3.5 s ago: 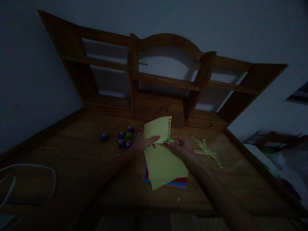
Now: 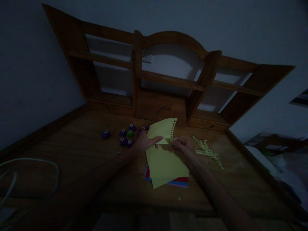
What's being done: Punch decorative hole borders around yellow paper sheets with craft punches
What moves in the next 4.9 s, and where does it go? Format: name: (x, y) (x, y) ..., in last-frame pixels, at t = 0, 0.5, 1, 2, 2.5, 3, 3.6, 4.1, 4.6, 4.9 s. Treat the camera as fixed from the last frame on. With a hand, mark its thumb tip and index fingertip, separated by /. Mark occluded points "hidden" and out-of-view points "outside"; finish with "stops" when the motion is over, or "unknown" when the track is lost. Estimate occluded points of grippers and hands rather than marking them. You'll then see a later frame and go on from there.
small yellow sheet with punched border: (162, 131) (161, 130) (161, 130) (161, 133) (161, 133) (160, 146) stops
green craft punch: (173, 141) (178, 137) (188, 137) (184, 137) (186, 138) (181, 137) (173, 144) stops
left hand: (163, 138)/(160, 136) (162, 137)/(158, 135) (162, 137)/(159, 137) (160, 132)/(161, 134) (160, 133)/(161, 134) (162, 135)/(162, 127) (168, 145)/(172, 145) stops
right hand: (172, 141)/(170, 142) (181, 135)/(176, 137) (189, 132)/(188, 140) (187, 132)/(183, 137) (187, 131)/(186, 140) (186, 135)/(179, 133) (177, 141)/(168, 138) stops

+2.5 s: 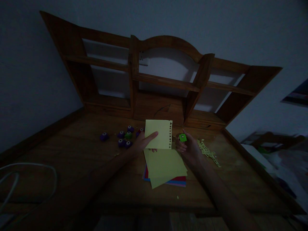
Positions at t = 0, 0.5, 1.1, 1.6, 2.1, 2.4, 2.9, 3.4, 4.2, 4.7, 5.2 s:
small yellow sheet with punched border: (158, 134) (158, 147) stops
green craft punch: (182, 138) (178, 137) (170, 144) (170, 144) (169, 144) (169, 144) (169, 144) (174, 139) (177, 136) (178, 136) (170, 127)
left hand: (158, 133)/(159, 135) (160, 136)/(160, 128) (166, 145)/(169, 145) (166, 144)/(168, 144) (166, 143)/(168, 144) (167, 144)/(168, 144) (163, 138)/(163, 137) (147, 123)/(146, 124) (147, 124)/(147, 126) (164, 144)/(158, 147) (165, 147)/(157, 153)
right hand: (184, 131)/(183, 140) (182, 135)/(176, 133) (174, 141)/(165, 138) (173, 141)/(165, 139) (172, 142)/(164, 137) (172, 142)/(164, 137) (173, 141)/(164, 137) (178, 136)/(170, 133) (181, 134)/(174, 131) (181, 131)/(176, 136) (167, 126)/(169, 129)

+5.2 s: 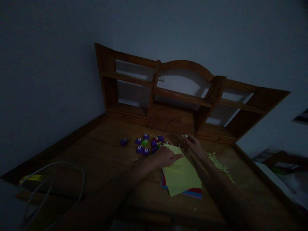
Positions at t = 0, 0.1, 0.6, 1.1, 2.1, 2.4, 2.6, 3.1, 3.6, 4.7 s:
small yellow sheet with punched border: (173, 155) (173, 155) (173, 155) (173, 155) (173, 155) (173, 155) (175, 159) (180, 137) (181, 135) (173, 139)
green craft punch: (185, 138) (177, 137) hidden hidden (172, 139) stops
red craft punch: (156, 139) (156, 139) hidden hidden (194, 143) (195, 145) (199, 144) (196, 143) (195, 145) (193, 144)
left hand: (182, 157)/(173, 162) (180, 154)/(172, 160) (170, 138)/(166, 147) (158, 129)/(156, 139) (172, 152)/(171, 139) (171, 152)/(171, 147) (172, 148)/(171, 149) (167, 134)/(167, 135) (168, 133)/(167, 135) (178, 146)/(172, 145)
right hand: (184, 137)/(184, 140) (175, 137)/(176, 139) (170, 137)/(169, 135) unknown

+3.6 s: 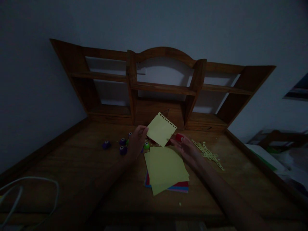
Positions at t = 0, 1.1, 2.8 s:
small yellow sheet with punched border: (161, 130) (156, 135) (162, 146)
left hand: (148, 129)/(148, 131) (160, 141)/(158, 141) (163, 147)/(163, 145)
right hand: (181, 139)/(178, 135) (181, 137)/(178, 134) (174, 144)/(175, 141)

